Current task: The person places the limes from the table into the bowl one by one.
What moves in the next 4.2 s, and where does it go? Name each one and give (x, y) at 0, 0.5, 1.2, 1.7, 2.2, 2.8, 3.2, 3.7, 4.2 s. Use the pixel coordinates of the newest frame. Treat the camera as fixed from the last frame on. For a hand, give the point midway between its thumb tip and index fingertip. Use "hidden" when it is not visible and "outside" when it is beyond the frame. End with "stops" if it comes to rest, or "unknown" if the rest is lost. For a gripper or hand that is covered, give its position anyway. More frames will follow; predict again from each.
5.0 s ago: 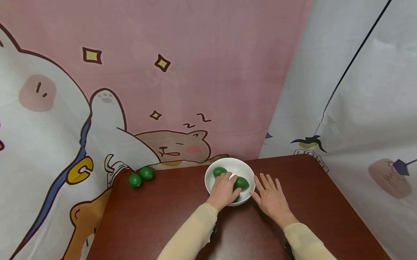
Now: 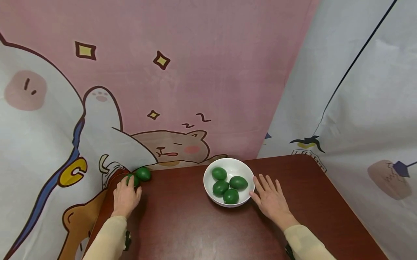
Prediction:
green lime: (133, 181) (133, 181) (134, 180) (134, 180) (135, 180) (136, 183) (137, 186) (141, 191) (143, 194)
left hand: (140, 182) (136, 180) (137, 180) (138, 180) (138, 181) (139, 184) (142, 186) (145, 190) (148, 194)

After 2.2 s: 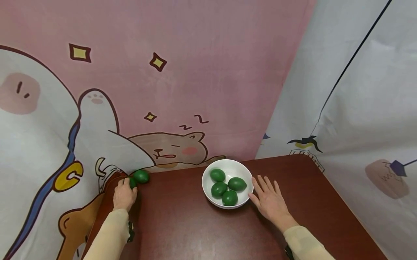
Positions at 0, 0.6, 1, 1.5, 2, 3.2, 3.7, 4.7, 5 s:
green lime: (132, 183) (133, 186) (134, 189) (138, 194) (141, 196) (155, 194) (164, 189) (184, 180) (191, 179)
left hand: (136, 184) (137, 187) (139, 189) (143, 193) (146, 197) (160, 193) (170, 188) (190, 179) (197, 178)

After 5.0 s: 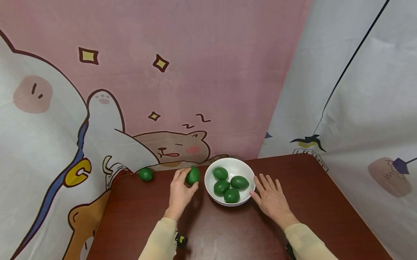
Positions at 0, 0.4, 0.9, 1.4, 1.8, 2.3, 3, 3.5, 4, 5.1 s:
green lime: (193, 176) (201, 176) (213, 181) (226, 183) (233, 185) (240, 189) (244, 187) stops
left hand: (199, 176) (207, 176) (220, 180) (234, 183) (240, 185) (247, 188) (245, 188) (238, 188) (229, 188) (206, 184)

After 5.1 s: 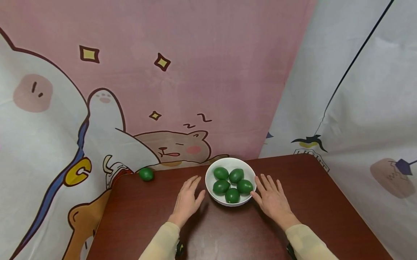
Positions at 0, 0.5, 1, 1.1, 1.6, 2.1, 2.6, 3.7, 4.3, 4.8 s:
left hand: (207, 184) (195, 182) (184, 180) (181, 180) (171, 177) (164, 177) (158, 175) (151, 173) (152, 174) (156, 177)

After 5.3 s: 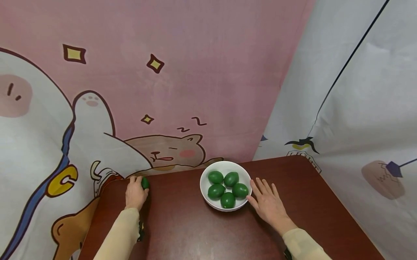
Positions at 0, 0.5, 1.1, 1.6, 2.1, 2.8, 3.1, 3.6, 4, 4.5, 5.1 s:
green lime: (144, 183) (147, 187) (151, 190) (153, 194) (157, 198) (161, 197) (163, 196) (170, 192) (175, 189) (181, 186) (188, 184)
left hand: (149, 183) (152, 188) (155, 191) (158, 195) (161, 198) (167, 196) (169, 194) (176, 190) (181, 187) (187, 184) (194, 182)

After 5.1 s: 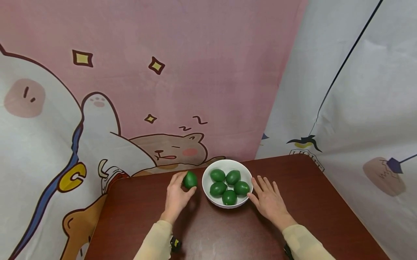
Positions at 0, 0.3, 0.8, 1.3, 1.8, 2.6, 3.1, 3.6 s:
green lime: (190, 181) (194, 180) (204, 179) (214, 181) (219, 183) (226, 183) (228, 183) (230, 182)
left hand: (196, 180) (201, 179) (211, 179) (220, 181) (226, 182) (233, 182) stops

